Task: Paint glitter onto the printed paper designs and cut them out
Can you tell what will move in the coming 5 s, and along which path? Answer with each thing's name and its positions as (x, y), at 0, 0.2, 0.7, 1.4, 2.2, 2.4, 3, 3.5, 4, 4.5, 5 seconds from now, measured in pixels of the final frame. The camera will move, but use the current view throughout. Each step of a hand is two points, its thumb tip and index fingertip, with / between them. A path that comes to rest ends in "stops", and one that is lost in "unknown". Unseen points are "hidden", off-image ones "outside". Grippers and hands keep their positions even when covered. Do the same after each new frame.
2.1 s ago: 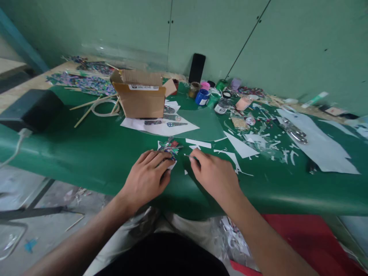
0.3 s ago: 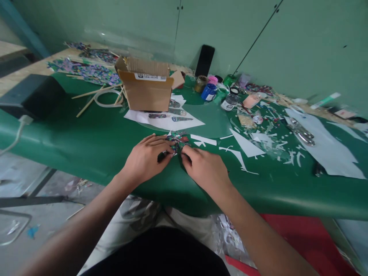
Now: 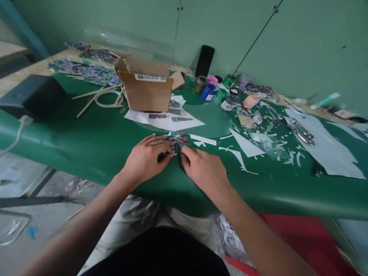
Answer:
colorful printed paper cutout: (175, 145) (176, 145) (176, 145) (176, 145) (173, 144) (173, 144) (172, 144) (172, 144) (168, 145) stops
thin craft knife: (181, 153) (181, 153) (181, 153) (181, 152) (190, 150) (186, 153) (184, 151) (186, 153) (189, 150) (183, 152) (183, 153)
left hand: (170, 153)/(172, 154) (170, 153)/(173, 154) (170, 154)/(173, 154) (170, 154)/(175, 154) (174, 156)/(179, 153) (175, 156)/(178, 153) (175, 155)/(177, 155) (175, 156)/(176, 155) (172, 160)/(177, 153) (172, 163)/(177, 155) (172, 164)/(178, 155)
right hand: (185, 155)/(184, 157) (185, 156)/(184, 158) (184, 156)/(184, 159) (187, 155)/(185, 157) (192, 152)/(191, 153) (190, 155)/(190, 156) (187, 154)/(187, 155) (190, 157)/(189, 158) (192, 154)/(187, 151) (187, 153)/(186, 156) (187, 154)/(186, 156)

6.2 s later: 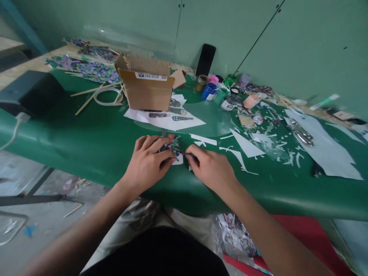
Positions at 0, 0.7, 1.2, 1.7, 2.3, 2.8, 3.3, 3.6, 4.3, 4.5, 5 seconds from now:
colorful printed paper cutout: (175, 148) (177, 148) (178, 148) (178, 147) (176, 146) (175, 148) (179, 153) (181, 155) stops
left hand: (172, 156)/(175, 157) (171, 155)/(176, 155) (170, 155)/(177, 155) (171, 155)/(176, 155) (173, 156)/(178, 154) (177, 160)/(180, 154) (177, 162)/(182, 154) (177, 162)/(182, 154) (177, 162)/(183, 154) (177, 162)/(182, 154) (180, 167)/(184, 154)
right hand: (189, 155)/(188, 157) (189, 158)/(188, 160) (190, 159)/(188, 161) (194, 154)/(188, 157) (193, 149)/(188, 149) (193, 153)/(190, 154) (191, 153)/(190, 154) (189, 152)/(188, 154) (189, 153)/(187, 154) stops

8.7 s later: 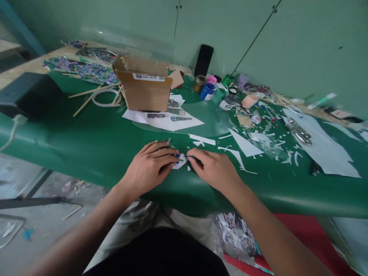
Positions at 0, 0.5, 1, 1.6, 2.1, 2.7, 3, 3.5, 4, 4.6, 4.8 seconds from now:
colorful printed paper cutout: (178, 157) (176, 156) (176, 156) (174, 155) (169, 154) (175, 157) (175, 157) (175, 157) (175, 157) (169, 155) (167, 154)
thin craft knife: (187, 156) (184, 158) (192, 160) (183, 158) (190, 153) (184, 155) (184, 154) (184, 155) (188, 161) (179, 160) (186, 158)
left hand: (172, 162)/(178, 161) (171, 161)/(175, 162) (172, 161)/(174, 163) (168, 161)/(172, 162) (166, 162)/(171, 161) (170, 164)/(178, 157) (170, 164)/(177, 157) (170, 165)/(177, 156) (171, 165)/(179, 156) (160, 160)/(171, 159) (156, 159)/(169, 159)
right hand: (191, 158)/(187, 157) (190, 160)/(187, 162) (199, 163)/(194, 164) (191, 163)/(183, 159) (195, 158)/(190, 153) (188, 158)/(184, 159) (188, 159)/(185, 160) (188, 160)/(184, 160) (193, 167)/(190, 165) (187, 167)/(179, 161) (193, 165)/(186, 159)

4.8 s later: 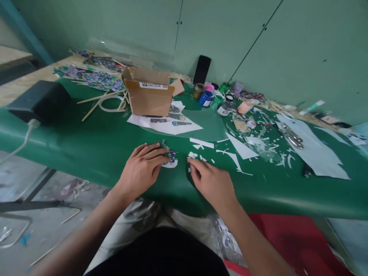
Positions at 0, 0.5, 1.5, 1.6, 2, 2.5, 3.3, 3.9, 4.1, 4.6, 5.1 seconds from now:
thin craft knife: (187, 160) (179, 160) (185, 165) (186, 164) (181, 161) (181, 161) (182, 161) (182, 164) (183, 163) (187, 165) (180, 158)
left hand: (159, 161)/(171, 161) (159, 160)/(172, 164) (159, 161)/(172, 163) (160, 160)/(173, 163) (165, 162)/(174, 162) (166, 162)/(174, 162) (168, 167)/(175, 163) (166, 168)/(176, 164) (163, 163)/(176, 163) (166, 162)/(177, 163) (170, 159)/(175, 155)
right hand: (193, 166)/(187, 161) (186, 163)/(184, 167) (191, 167)/(188, 170) (192, 167)/(189, 169) (186, 163)/(185, 165) (187, 163)/(184, 164) (188, 165)/(185, 166) (187, 167)/(185, 168) (189, 165)/(186, 167) (195, 169)/(188, 167) (186, 161)/(181, 159)

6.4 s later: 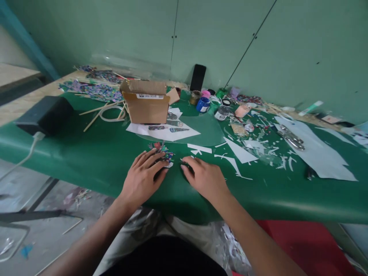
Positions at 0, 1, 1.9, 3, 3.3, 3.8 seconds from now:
thin craft knife: (181, 160) (173, 165) (173, 165) (182, 160) (178, 160) (178, 160)
right hand: (185, 165)/(183, 164) (177, 167)/(176, 169) (179, 167)/(178, 169) (186, 160)/(184, 160) (183, 163)/(181, 164) (181, 163)/(181, 165)

